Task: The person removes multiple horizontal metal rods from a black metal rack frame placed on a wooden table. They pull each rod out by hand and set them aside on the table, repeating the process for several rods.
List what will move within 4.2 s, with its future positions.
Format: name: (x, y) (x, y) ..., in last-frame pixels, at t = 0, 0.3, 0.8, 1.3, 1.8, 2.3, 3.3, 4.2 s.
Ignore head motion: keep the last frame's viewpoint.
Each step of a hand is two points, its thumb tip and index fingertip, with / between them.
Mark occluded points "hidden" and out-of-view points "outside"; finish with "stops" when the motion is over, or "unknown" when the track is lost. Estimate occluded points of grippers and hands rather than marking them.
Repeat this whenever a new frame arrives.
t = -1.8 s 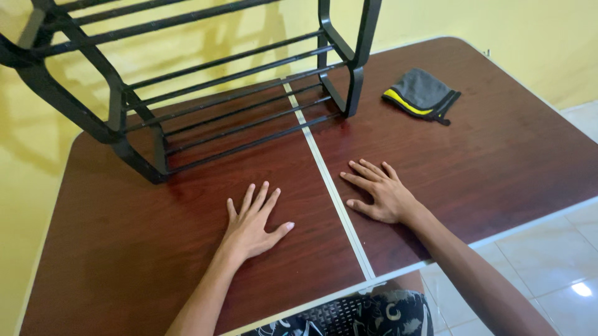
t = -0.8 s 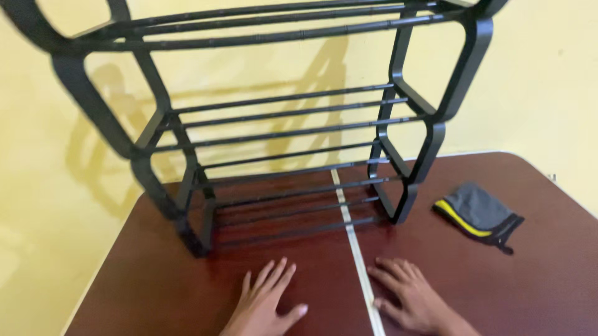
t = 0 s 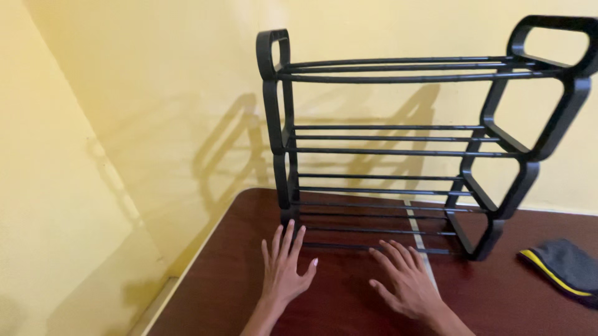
left hand: (315, 261)/(301, 226) (305, 258)/(288, 223) (299, 259)/(283, 223) (293, 252)/(285, 225) (290, 251)/(284, 226) (287, 249)/(283, 226) (289, 252)/(285, 228) (292, 253)/(283, 227)
right hand: (371, 281)/(371, 246) (324, 235)/(328, 207) (305, 224)/(306, 211) (301, 247)/(303, 236) (295, 245)/(299, 240) (295, 245)/(300, 236) (294, 258)/(300, 238) (297, 260)/(300, 227)

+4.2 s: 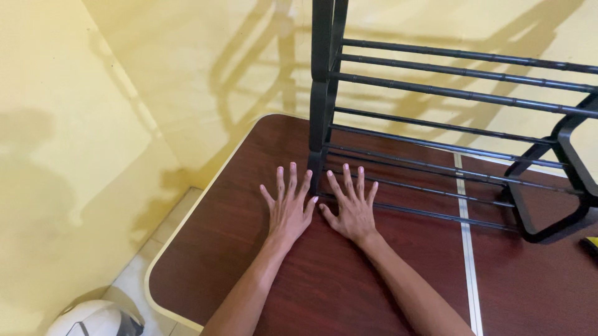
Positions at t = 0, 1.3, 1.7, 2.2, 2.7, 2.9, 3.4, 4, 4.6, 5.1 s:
black metal rod: (420, 212) (420, 212) (420, 212) (420, 212) (413, 214) (408, 216) (407, 217) (408, 220) (415, 216) (416, 219)
left hand: (315, 200)/(309, 170) (358, 249)/(355, 204) (433, 257)/(433, 211) (500, 244)/(514, 210) (510, 234)/(519, 205) (500, 232)/(495, 202) (504, 230)/(491, 203) (498, 232)/(503, 208) (507, 231)/(505, 204) (508, 227)/(507, 193)
right hand: (320, 208)/(329, 172) (530, 252)/(568, 221) (533, 245)/(586, 223) (537, 247)/(578, 226) (529, 238)/(577, 216) (525, 234)/(577, 215) (527, 232)/(579, 220) (530, 231)/(576, 218) (531, 229)/(581, 218) (527, 232)/(574, 216)

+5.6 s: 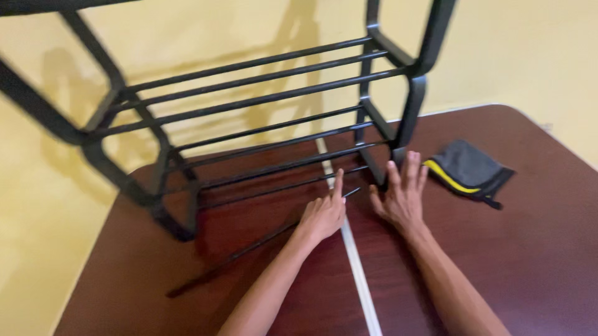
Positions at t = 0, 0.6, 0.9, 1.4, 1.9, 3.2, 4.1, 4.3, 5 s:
black metal rod: (271, 237) (222, 281) (238, 283) (355, 248) (518, 239) (555, 201) (554, 204) (554, 206) (542, 203)
gray and yellow folded cloth: (467, 171) (467, 171) (467, 171) (467, 171) (467, 171) (467, 171) (437, 148) (451, 166) (430, 223)
left hand: (341, 205)/(335, 171) (306, 221)/(293, 181) (325, 228)/(309, 184) (373, 242)/(363, 195) (407, 282)/(415, 231) (494, 217)/(479, 175) (473, 186)/(453, 161) (479, 216)/(461, 185) (437, 298)/(431, 253)
right hand: (371, 187)/(393, 160) (326, 224)/(323, 203) (344, 226)/(340, 212) (457, 242)/(467, 217) (572, 268)/(587, 258) (587, 238)/outside (594, 238)/outside (592, 240)/outside (559, 230)/(591, 199)

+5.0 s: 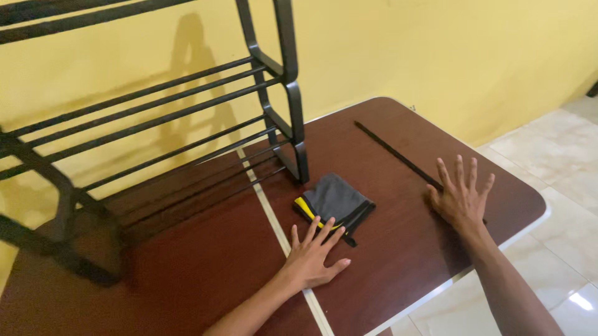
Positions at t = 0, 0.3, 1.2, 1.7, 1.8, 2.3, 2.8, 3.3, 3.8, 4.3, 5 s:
gray and yellow folded cloth: (334, 204) (295, 229) (133, 306) outside outside stops
left hand: (349, 264)/(341, 230) (303, 294)/(297, 255) outside outside outside (105, 279)/(57, 261) (111, 279)/(68, 261) (108, 279)/(68, 260) unknown
right hand: (427, 188)/(440, 160) (408, 193)/(418, 163) (210, 257)/(189, 234) (167, 264)/(147, 238) (165, 262)/(146, 236) (122, 246)/(120, 231) (111, 251)/(112, 238) (111, 252)/(129, 239) (118, 258)/(132, 242) (125, 260)/(141, 246) (113, 267)/(104, 250)

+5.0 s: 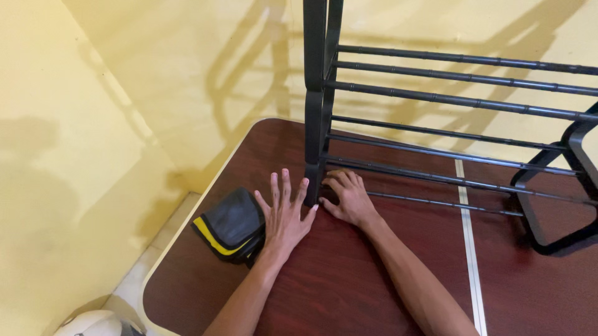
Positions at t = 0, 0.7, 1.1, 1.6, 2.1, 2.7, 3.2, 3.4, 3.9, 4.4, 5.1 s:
black metal rod: (420, 201) (423, 208) (418, 208) (417, 204) (417, 206) (419, 209) (419, 208) (419, 208) (419, 208) (419, 208) (409, 208)
left hand: (316, 210)/(307, 176) (316, 209)/(306, 175) (315, 209)/(305, 176) (316, 209)/(305, 176) (316, 208)/(307, 175) (317, 206)/(311, 176) (325, 214)/(311, 179) (338, 224)/(329, 185) (420, 239)/(418, 194) (528, 226)/(529, 188) (517, 217)/(508, 187)
right hand: (323, 201)/(325, 183) (330, 208)/(327, 200) (333, 205)/(327, 195) (341, 205)/(338, 193) (339, 204)/(340, 196) (338, 208)/(338, 202) (349, 215)/(353, 185) (411, 221)/(420, 185) (569, 246)/outside (545, 238)/outside (557, 244)/outside

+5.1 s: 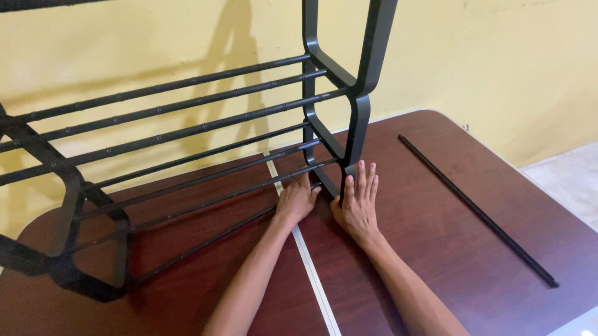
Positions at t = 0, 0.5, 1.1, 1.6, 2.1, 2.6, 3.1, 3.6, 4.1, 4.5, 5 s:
black metal rod: (234, 228) (230, 231) (229, 231) (232, 233) (227, 234) (223, 247) (177, 309) outside (303, 319) (373, 311) (421, 284)
left hand: (317, 188)/(302, 167) (312, 190)/(303, 169) (307, 189)/(303, 166) (307, 192)/(307, 167) (307, 188)/(299, 174) (314, 198)/(302, 168) (304, 250)/(290, 207) (325, 282)/(311, 231) (386, 320)/(374, 254) (396, 310)/(392, 252) (401, 304)/(404, 250)
right hand: (340, 197)/(352, 174) (337, 199)/(350, 175) (337, 198)/(350, 173) (337, 200)/(351, 176) (338, 199)/(352, 174) (339, 198)/(354, 174) (337, 197)/(351, 171) (343, 279)/(345, 247) (447, 304)/(448, 289) (473, 320)/(493, 277) (514, 322)/(505, 295)

